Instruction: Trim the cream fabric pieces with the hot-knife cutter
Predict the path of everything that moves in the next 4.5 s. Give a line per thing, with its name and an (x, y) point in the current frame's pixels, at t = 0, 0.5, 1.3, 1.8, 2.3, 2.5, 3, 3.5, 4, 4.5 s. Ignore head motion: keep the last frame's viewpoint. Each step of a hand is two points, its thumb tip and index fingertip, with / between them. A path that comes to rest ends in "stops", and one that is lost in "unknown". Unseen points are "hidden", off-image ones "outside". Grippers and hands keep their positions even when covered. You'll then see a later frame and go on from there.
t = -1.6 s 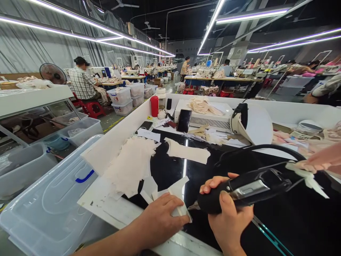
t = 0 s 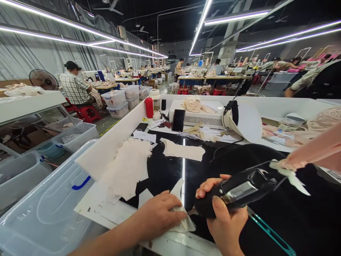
black hot-knife cutter: (234, 191) (231, 186) (225, 181) (233, 191) (235, 192) (234, 192) (234, 187) (226, 181) (226, 176) (229, 175)
cream fabric piece: (175, 210) (174, 212) (174, 217) (175, 227) (173, 226) (174, 227) (174, 227) (175, 226) (175, 224) (176, 223)
left hand: (182, 220)/(186, 218) (181, 222)/(186, 218) (185, 232)/(189, 221) (181, 206)/(187, 207) (176, 215)/(182, 210) (175, 228)/(184, 214) (176, 229)/(184, 215) (178, 228)/(185, 215) (178, 229)/(185, 215) (177, 220)/(184, 208)
right hand: (211, 190)/(221, 179) (210, 184)/(219, 173) (204, 179)/(213, 170) (211, 190)/(219, 178) (212, 192)/(221, 179) (211, 191)/(219, 179) (211, 186)/(220, 175) (205, 180)/(216, 171) (205, 175)/(216, 167) (209, 176)/(221, 167)

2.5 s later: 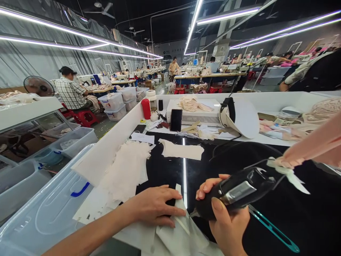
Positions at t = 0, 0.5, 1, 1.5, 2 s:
black hot-knife cutter: (233, 191) (233, 186) (225, 180) (224, 175) (228, 173)
left hand: (177, 230)/(186, 215) (179, 231)/(186, 217) (180, 231)/(187, 217) (181, 231)/(187, 216) (178, 222)/(185, 210)
right hand: (211, 191)/(219, 179) (210, 186)/(219, 174) (204, 180)/(214, 170) (204, 174)/(214, 166) (208, 175)/(219, 166)

